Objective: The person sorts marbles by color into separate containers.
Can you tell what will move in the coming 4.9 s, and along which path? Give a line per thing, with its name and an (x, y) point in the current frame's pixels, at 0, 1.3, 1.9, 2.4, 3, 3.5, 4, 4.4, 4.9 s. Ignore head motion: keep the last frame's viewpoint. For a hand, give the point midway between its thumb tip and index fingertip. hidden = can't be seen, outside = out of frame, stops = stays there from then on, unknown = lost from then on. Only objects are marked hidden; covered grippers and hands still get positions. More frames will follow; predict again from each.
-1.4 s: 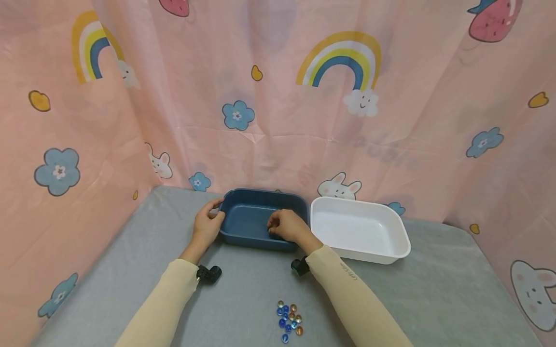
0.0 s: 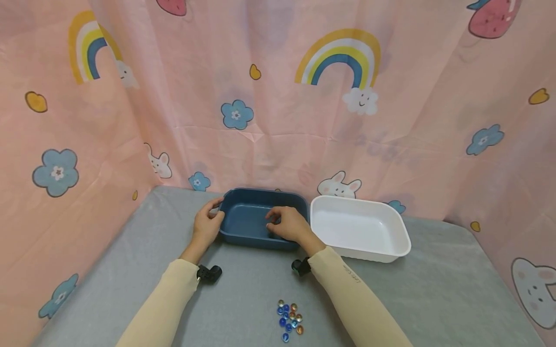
pale yellow glass marble: (281, 303) (281, 303) (281, 303) (280, 304) (280, 303) (280, 303) (281, 299) (280, 292) (280, 285)
right hand: (274, 222) (283, 259) (288, 289) (287, 302) (286, 302) (286, 301) (286, 297) (286, 291) (285, 283)

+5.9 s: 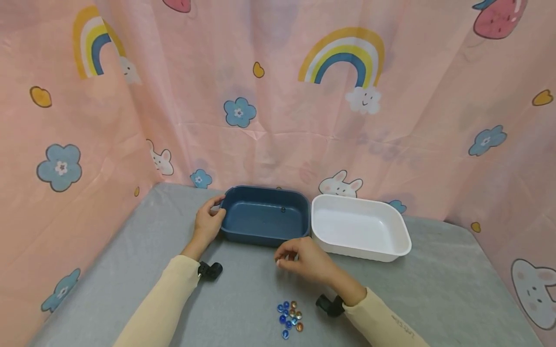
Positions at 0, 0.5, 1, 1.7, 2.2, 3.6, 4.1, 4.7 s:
pale yellow glass marble: (278, 263) (277, 246) (276, 230) (273, 219) (265, 221) (265, 222) (269, 227) (275, 234)
right hand: (284, 260) (283, 243) (281, 227) (279, 216) (273, 218) (272, 218) (272, 211) (273, 211)

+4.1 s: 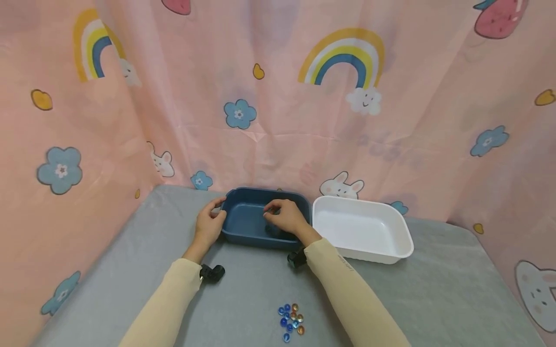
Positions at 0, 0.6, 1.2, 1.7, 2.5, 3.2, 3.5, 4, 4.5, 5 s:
right hand: (272, 213) (274, 212) (283, 222) (290, 235) (300, 266) (302, 296) (303, 300) (302, 305) stops

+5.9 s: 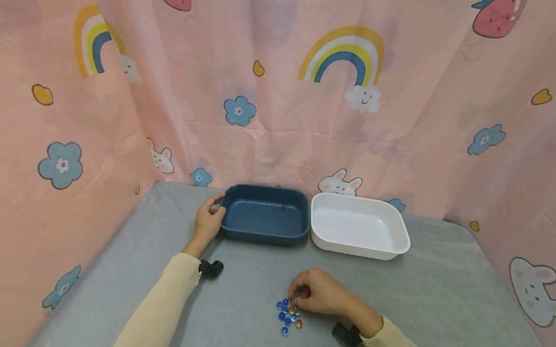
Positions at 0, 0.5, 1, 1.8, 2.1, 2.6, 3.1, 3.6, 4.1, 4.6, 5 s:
amber glass marble: (295, 301) (294, 293) (293, 282) (292, 262) (289, 257) (285, 244) (281, 235) (277, 224) (273, 215) stops
right hand: (301, 299) (300, 292) (299, 280) (299, 261) (298, 256) (293, 243) (289, 234) (283, 223) (280, 213) stops

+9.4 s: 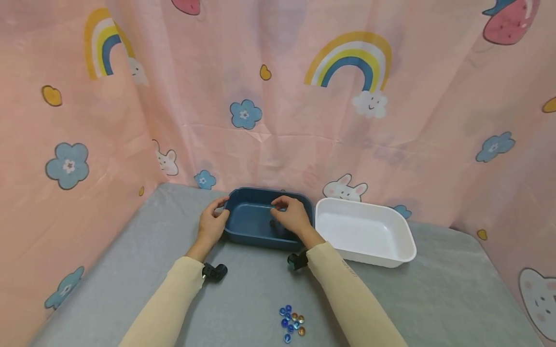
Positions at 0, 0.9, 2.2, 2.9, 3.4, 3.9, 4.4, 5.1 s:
right hand: (279, 207) (283, 212) (295, 256) (305, 289) (308, 311) (308, 318) stops

